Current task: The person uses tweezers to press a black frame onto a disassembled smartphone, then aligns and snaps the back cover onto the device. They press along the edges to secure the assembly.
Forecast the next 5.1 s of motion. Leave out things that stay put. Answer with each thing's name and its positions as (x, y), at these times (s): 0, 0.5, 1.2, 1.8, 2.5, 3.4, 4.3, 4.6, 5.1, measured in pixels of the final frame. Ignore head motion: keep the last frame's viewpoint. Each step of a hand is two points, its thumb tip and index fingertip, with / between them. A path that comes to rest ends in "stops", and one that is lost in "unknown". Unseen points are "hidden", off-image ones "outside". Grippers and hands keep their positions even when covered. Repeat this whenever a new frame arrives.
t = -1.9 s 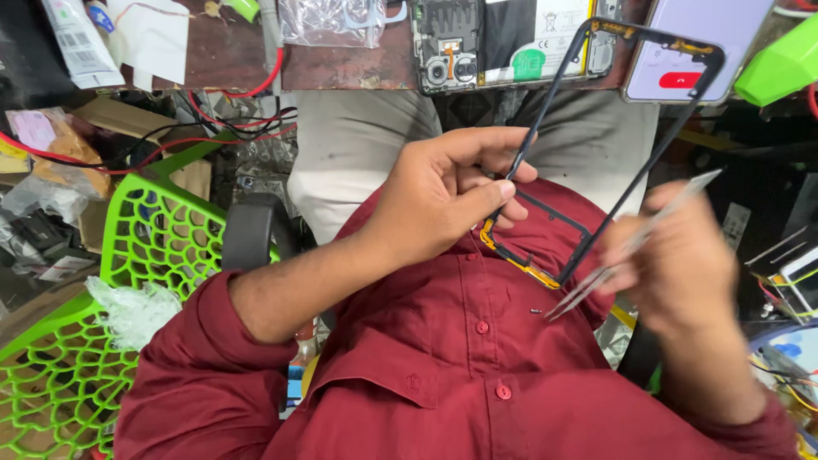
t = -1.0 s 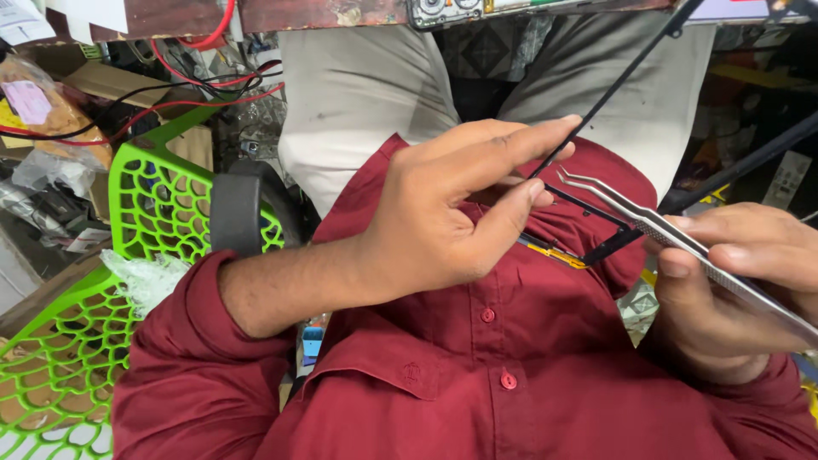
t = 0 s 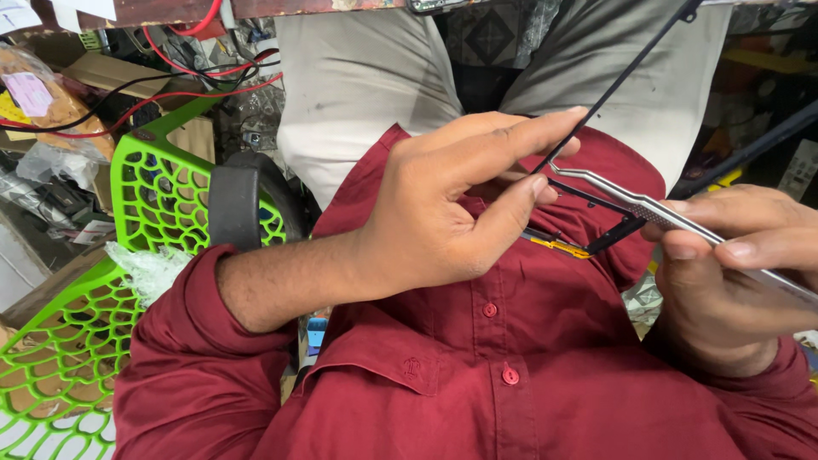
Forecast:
black phone frame: (684, 112) (681, 118) (669, 123) (668, 130) (662, 139) (664, 134) (662, 156) (666, 169) (651, 152)
curved metal tweezers: (690, 227) (686, 227) (678, 228) (677, 231) (671, 235) (670, 231) (661, 174) (661, 196) (671, 242)
left hand: (534, 175)/(568, 114) (534, 171)/(569, 114) (532, 174)/(563, 125) (533, 176)/(563, 129) (523, 172)/(559, 126) (521, 170)/(556, 128) (536, 180)/(570, 133) (544, 184)/(575, 139) (528, 163)/(557, 125)
right hand: (665, 224)/(733, 230) (664, 226)/(722, 231) (664, 235)/(718, 236) (664, 241)/(718, 242) (661, 241)/(714, 241) (656, 237)/(713, 237) (655, 217)/(633, 209) (699, 243)/(629, 215) (801, 254)/(724, 203)

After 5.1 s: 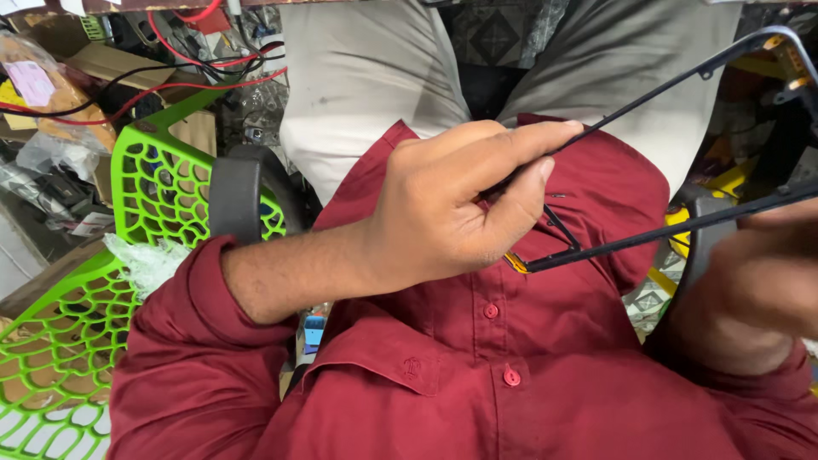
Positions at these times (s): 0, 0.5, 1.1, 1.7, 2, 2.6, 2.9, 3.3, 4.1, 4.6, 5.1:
black phone frame: (665, 156) (670, 155) (674, 161) (664, 158) (662, 157) (659, 157) (651, 193) (586, 252) (608, 204) (593, 197) (590, 183)
curved metal tweezers: (679, 248) (685, 287) (691, 264) (692, 271) (688, 267) (697, 263) (723, 228) (760, 179) (795, 151) (795, 154) (808, 132)
left hand: (538, 164)/(569, 125) (543, 164)/(568, 130) (545, 170)/(574, 136) (546, 173)/(569, 138) (549, 170)/(575, 133) (546, 167)/(571, 129) (552, 182)/(580, 157) (542, 221)/(575, 206) (514, 148)/(573, 141) (542, 158)/(559, 148) (527, 101)/(557, 126)
right hand: (812, 263)/(733, 210) (686, 277)/(694, 236) (702, 278)/(721, 244) (691, 270)/(718, 251) (690, 278)/(715, 253) (678, 274)/(697, 252) (733, 277)/(749, 250) (677, 191)/(681, 169) (740, 124)/(705, 145) (724, 125)/(700, 139) (724, 116)/(697, 137)

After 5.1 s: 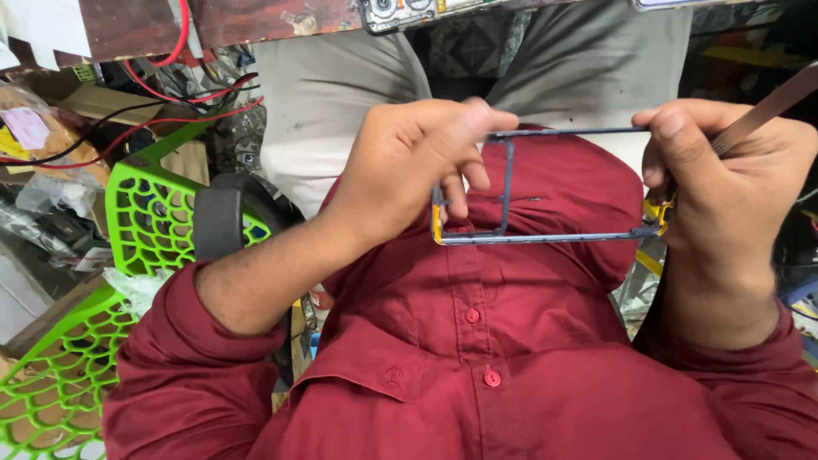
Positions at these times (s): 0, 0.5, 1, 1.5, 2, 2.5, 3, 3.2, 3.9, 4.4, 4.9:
black phone frame: (552, 184) (617, 158) (614, 152) (725, 122) (694, 110) (683, 124) (664, 120) (638, 133) (616, 151) (589, 190) (555, 159)
curved metal tweezers: (754, 119) (785, 134) (814, 149) hidden hidden hidden hidden hidden hidden (733, 168) (751, 167)
left hand: (476, 113)/(513, 133) (535, 214)/(535, 194) (532, 187)/(534, 185) outside outside (498, 349)/(498, 378) (518, 366)/(480, 344) (579, 338)/(509, 284) (540, 258)/(594, 271) (535, 206)/(601, 87) (489, 78)/(482, 39)
right hand: (673, 109)/(654, 131) (810, 125)/(756, 141) (786, 115)/(747, 134) outside/(805, 187) (796, 133)/(779, 169) (765, 148)/(752, 179) (746, 150)/(732, 185) (752, 145)/(733, 182) (747, 144)/(718, 172) (673, 141)/(649, 156) (716, 132)/(682, 148)

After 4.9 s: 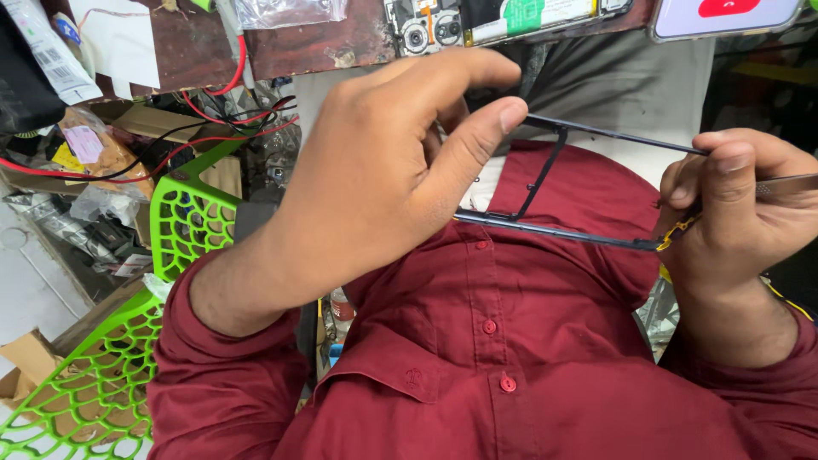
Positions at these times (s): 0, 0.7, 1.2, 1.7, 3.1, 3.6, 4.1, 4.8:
black phone frame: (575, 179) (579, 188) (576, 199) (575, 198) (529, 217) (500, 225) (498, 215) (505, 219)
curved metal tweezers: (773, 188) (773, 191) (776, 197) (777, 204) (690, 120) outside outside hidden
left hand: (512, 109)/(506, 75) (538, 137)/(533, 124) (559, 154)/(520, 139) (559, 155)/(516, 146) (540, 194)/(552, 172) (526, 196)/(522, 177) (526, 189)/(513, 175) (534, 187)/(521, 171)
right hand: (737, 154)/(703, 168) (729, 158)/(695, 167) (716, 165)/(685, 170) (702, 166)/(681, 165) (652, 142)/(642, 94) unknown

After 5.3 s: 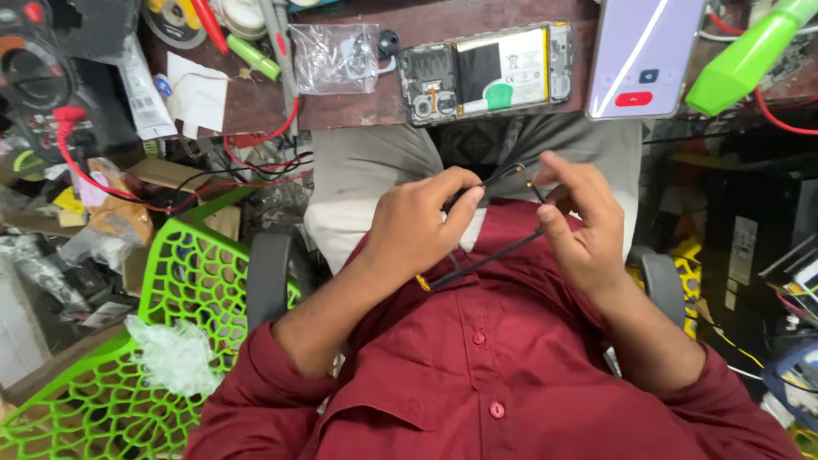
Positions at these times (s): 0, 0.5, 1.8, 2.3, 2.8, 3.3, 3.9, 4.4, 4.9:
black phone frame: (479, 230) (491, 222) (521, 175) (528, 173) (529, 173) (534, 176) (537, 178) (531, 173) (514, 163)
left hand: (476, 191)/(473, 186) (468, 186)/(479, 190) (422, 148)/(474, 186) (425, 145)/(479, 181) (415, 145)/(471, 177) (416, 147)/(475, 175) (419, 148)/(476, 174) (416, 147)/(471, 169) (410, 144)/(460, 160)
right hand: (544, 208)/(552, 171) (557, 195)/(557, 180) (613, 172)/(615, 162) (611, 165)/(612, 157) (640, 164)/(610, 161) (516, 227)/(546, 220) (532, 218)/(504, 203) (536, 226)/(499, 206) (537, 217)/(507, 202)

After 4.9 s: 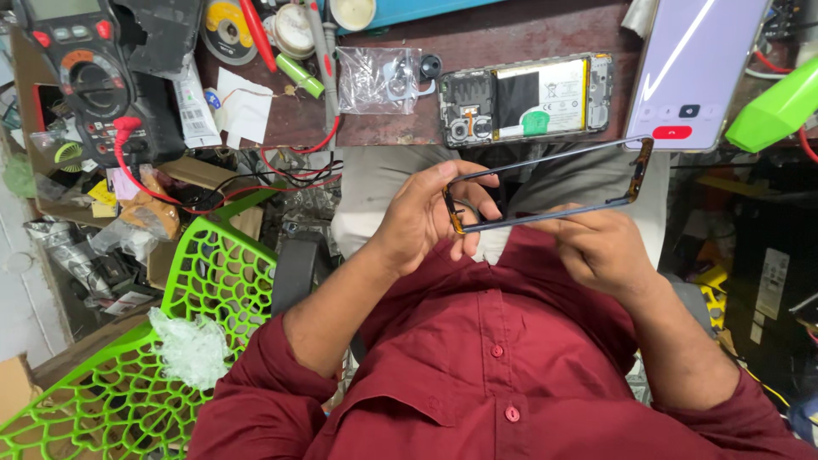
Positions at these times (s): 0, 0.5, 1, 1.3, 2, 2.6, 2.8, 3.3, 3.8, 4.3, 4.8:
black phone frame: (547, 188) (548, 185) (548, 187) (544, 186) (568, 178) (529, 127) (518, 120) (513, 103) (496, 104) (532, 109) (530, 125)
left hand: (444, 164)/(491, 181) (444, 166)/(489, 179) (444, 169)/(490, 182) (441, 166)/(488, 183) (440, 171)/(486, 172) (471, 197)/(479, 167) (458, 174)/(473, 152) (440, 162)/(469, 129) (436, 160)/(437, 76) (377, 116)/(397, 64) (379, 94)/(396, 44)
right hand: (563, 239)/(534, 223) (566, 245)/(530, 221) (571, 242)/(534, 226) (566, 243)/(534, 226) (591, 245)/(564, 241) (595, 191)/(589, 94) (571, 159)/(542, 52) (565, 147)/(531, 48) (530, 149)/(512, 34) (569, 154)/(580, 58) (569, 170)/(594, 83)

